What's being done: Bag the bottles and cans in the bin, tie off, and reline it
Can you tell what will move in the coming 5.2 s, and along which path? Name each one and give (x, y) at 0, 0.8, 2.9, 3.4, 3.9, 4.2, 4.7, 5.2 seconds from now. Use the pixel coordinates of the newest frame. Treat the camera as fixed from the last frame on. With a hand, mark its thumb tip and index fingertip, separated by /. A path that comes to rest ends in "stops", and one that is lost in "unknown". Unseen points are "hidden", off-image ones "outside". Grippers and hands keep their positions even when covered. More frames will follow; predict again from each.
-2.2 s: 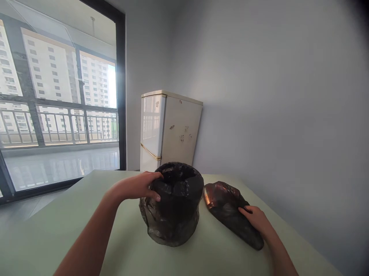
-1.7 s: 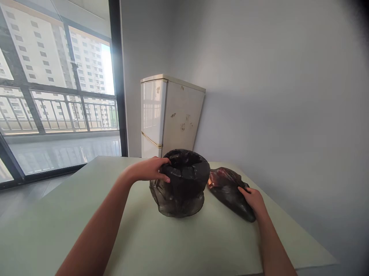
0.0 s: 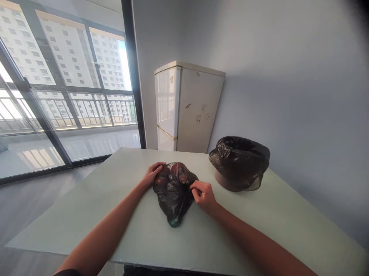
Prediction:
loose black garbage bag: (174, 192) (179, 191) (181, 186) (180, 191) (177, 196) (177, 193) (179, 192) (178, 186)
left hand: (163, 167)/(166, 166) (171, 173)/(173, 171) (171, 171)/(174, 172) (169, 170)/(172, 172) (166, 168)/(167, 170) (164, 167)/(165, 167) (182, 189)/(184, 186) (173, 178)/(176, 182)
right hand: (191, 190)/(188, 192) (186, 204)/(186, 205) unknown

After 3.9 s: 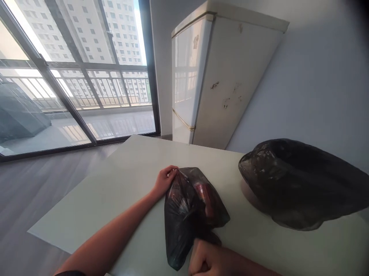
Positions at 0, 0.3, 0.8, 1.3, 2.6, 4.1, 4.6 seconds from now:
loose black garbage bag: (190, 212) (190, 208) (192, 207) (193, 200) (194, 197) (193, 195) (195, 204)
left hand: (178, 169)/(180, 171) (175, 168)/(177, 167) (196, 205)/(200, 201) (186, 190)/(190, 195) (179, 180)/(175, 186) (164, 162)/(164, 159) (168, 179)/(167, 171)
right hand: outside/(212, 272) (216, 222)/(216, 228) (208, 207)/(202, 198) (212, 207)/(209, 200) (230, 195)/(241, 205) (218, 224)/(209, 215) (214, 256)/(194, 269)

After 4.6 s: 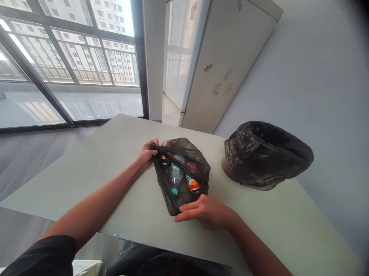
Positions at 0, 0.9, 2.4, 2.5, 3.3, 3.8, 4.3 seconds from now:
loose black garbage bag: (182, 174) (184, 175) (182, 185) (182, 183) (180, 180) stops
clear bottle with teal cap: (176, 176) (177, 177) (175, 156) (171, 146) (132, 123) (127, 121) (123, 123)
left hand: (157, 155)/(157, 147) (158, 157)/(166, 145) (167, 156)/(173, 149) (167, 155)/(173, 149) (168, 148)/(171, 145) (167, 151)/(172, 150) unknown
right hand: (195, 211)/(178, 220) (178, 198)/(168, 194) (186, 142)/(191, 137) (178, 136)/(182, 131) (126, 132)/(133, 122) (121, 133)/(131, 124) (153, 160)/(157, 167)

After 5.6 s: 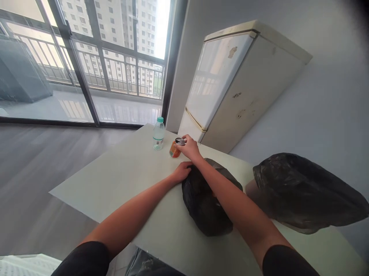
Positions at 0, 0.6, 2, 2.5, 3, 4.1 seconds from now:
loose black garbage bag: (210, 198) (208, 199) hidden (221, 198) (223, 199) (219, 204)
orange soda can: hidden (219, 197) (209, 185) (163, 170) (158, 170) (158, 170)
right hand: (175, 145)/(181, 140) (197, 153)/(198, 158) (228, 193)/(223, 174) (163, 173)/(166, 163) (181, 187)/(185, 193) (213, 187)/(211, 178)

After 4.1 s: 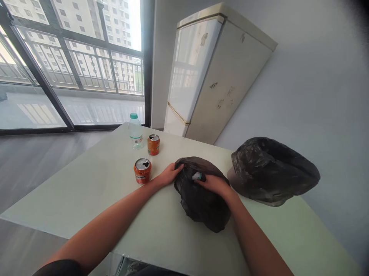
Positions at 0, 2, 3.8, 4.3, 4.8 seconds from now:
loose black garbage bag: (202, 195) (207, 196) hidden (203, 206) (204, 218)
orange soda can: (143, 171) (143, 171) (141, 165) stops
clear bottle with teal cap: (198, 177) (104, 157) (109, 152) stops
right hand: (196, 179)/(195, 170) (89, 147)/(98, 139) (140, 176)/(147, 160) (205, 169)/(205, 172) (213, 200)/(210, 203)

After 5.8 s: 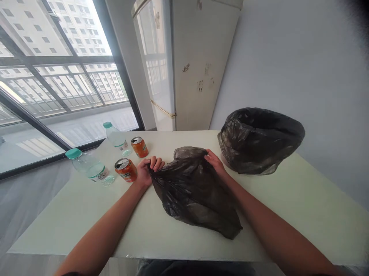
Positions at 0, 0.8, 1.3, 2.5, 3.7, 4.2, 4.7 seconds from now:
loose black garbage bag: (193, 192) (199, 205) (202, 201) (177, 214) (179, 194) (180, 172) (184, 184)
left hand: (152, 159)/(149, 169) (175, 172)/(180, 162) (174, 180)/(185, 174) (175, 187)/(185, 201) (178, 172)/(182, 189) (177, 187)/(180, 184) (178, 199)/(181, 198)
right hand: (203, 154)/(200, 153) (193, 170)/(194, 171) unknown

